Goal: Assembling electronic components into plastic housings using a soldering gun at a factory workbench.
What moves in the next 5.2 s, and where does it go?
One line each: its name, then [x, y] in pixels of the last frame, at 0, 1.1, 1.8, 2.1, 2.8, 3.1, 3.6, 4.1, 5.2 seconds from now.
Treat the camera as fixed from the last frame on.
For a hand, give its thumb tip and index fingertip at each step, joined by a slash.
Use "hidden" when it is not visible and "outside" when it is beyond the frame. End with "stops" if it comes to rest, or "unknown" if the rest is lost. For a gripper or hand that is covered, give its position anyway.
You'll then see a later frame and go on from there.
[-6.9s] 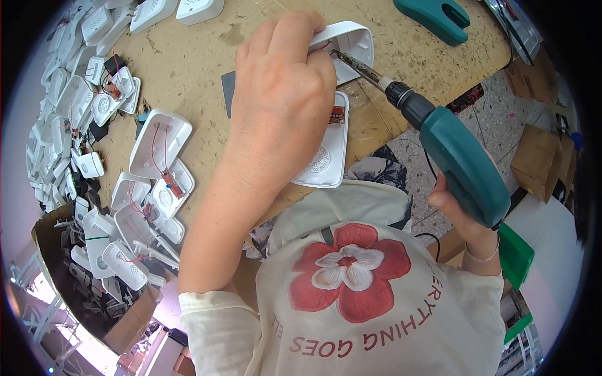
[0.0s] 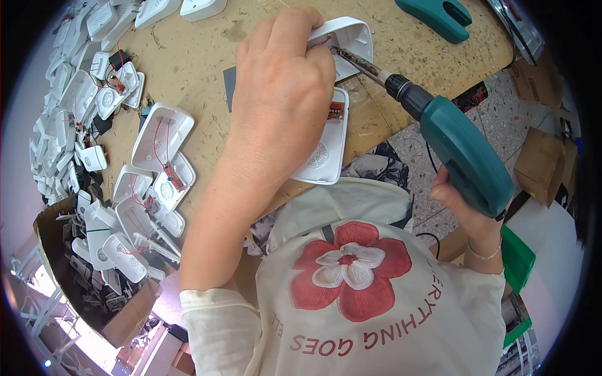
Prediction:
teal soldering gun: [453, 141] [488, 155] [490, 102] [502, 111] [396, 105] hidden [466, 178] [466, 174] [541, 125]
open white housing with red wires and circuit board: hidden hidden [332, 49] [292, 43] [248, 66] hidden [303, 41] [311, 42] [338, 53]
right hand: [428, 193]/[451, 134] [454, 212]/[466, 150] [499, 164]/[454, 94] [511, 186]/[453, 94] [389, 148]/[384, 102] [543, 116]/[512, 73] [462, 216]/[450, 173] [464, 207]/[451, 169] [547, 135]/[539, 111]

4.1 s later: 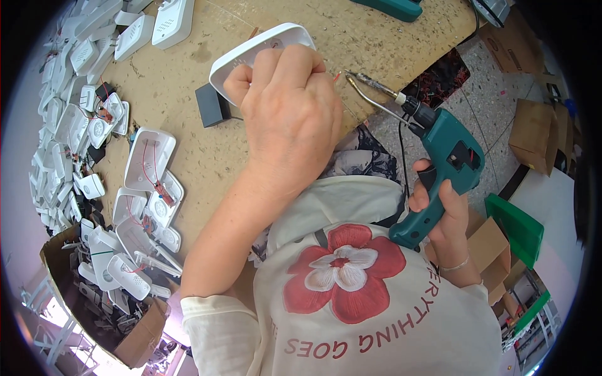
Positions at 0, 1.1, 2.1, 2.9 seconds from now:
teal soldering gun: [447, 150] [522, 86] [467, 133] [429, 133]
open white housing with red wires and circuit board: [262, 49] [284, 54] [267, 55] [275, 50]
left hand: [326, 88]/[323, 84] [274, 85]/[275, 76] [264, 75]/[260, 66] [263, 68]/[261, 66]
right hand: [449, 184]/[431, 149] [530, 95]/[517, 74] [455, 200]/[442, 136] [404, 188]/[412, 131]

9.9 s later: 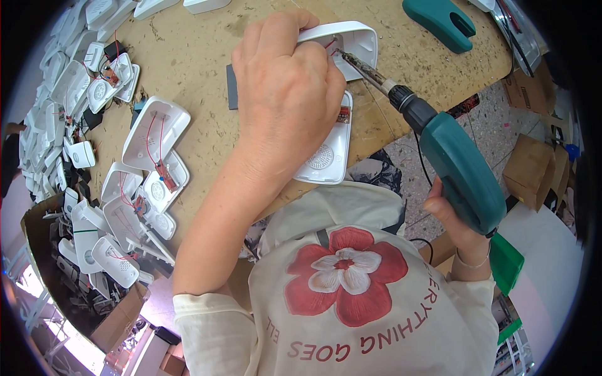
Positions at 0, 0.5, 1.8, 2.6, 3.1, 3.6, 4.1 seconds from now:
teal soldering gun: [451, 157] [492, 173] [511, 121] [468, 32] [470, 38] [469, 38] [484, 33]
open white housing with red wires and circuit board: [336, 50] [336, 50] [255, 27] stops
bunch of wired white housings: [134, 227] [134, 227] [134, 227] [103, 219] [94, 203] [55, 210] [50, 319]
right hand: [422, 207]/[446, 153] [450, 225]/[464, 162] [508, 175]/[481, 91] [489, 95]/[426, 12] [486, 97]/[430, 19] [488, 96]/[429, 14] [498, 96]/[435, 11]

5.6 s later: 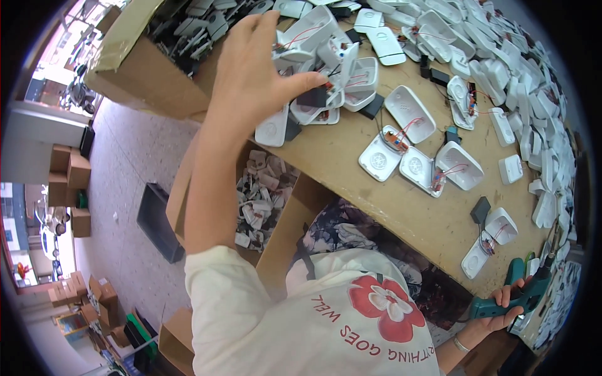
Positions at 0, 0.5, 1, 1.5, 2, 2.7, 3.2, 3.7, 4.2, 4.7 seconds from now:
white housing with wired speaker lid: [299, 42] [237, 37] [225, 193] hidden hidden hidden hidden hidden hidden hidden
white housing with wired speaker lid: [272, 120] [272, 120] [272, 120] [275, 80] [217, 53] [225, 204] hidden hidden hidden hidden
white housing with wired lid and black module: hidden hidden hidden hidden [269, 49] [269, 49] [269, 49] [278, 57] [276, 53] [190, 71]
left hand: [307, 75]/[273, 18] [240, 41]/[231, 27] [207, 180]/[198, 159] [262, 66]/[262, 52] [184, 42]/[186, 42] [175, 185]/[165, 174] [289, 52]/[261, 23] [281, 64]/[285, 45] [269, 45]/[263, 31] [153, 53]/[146, 47]

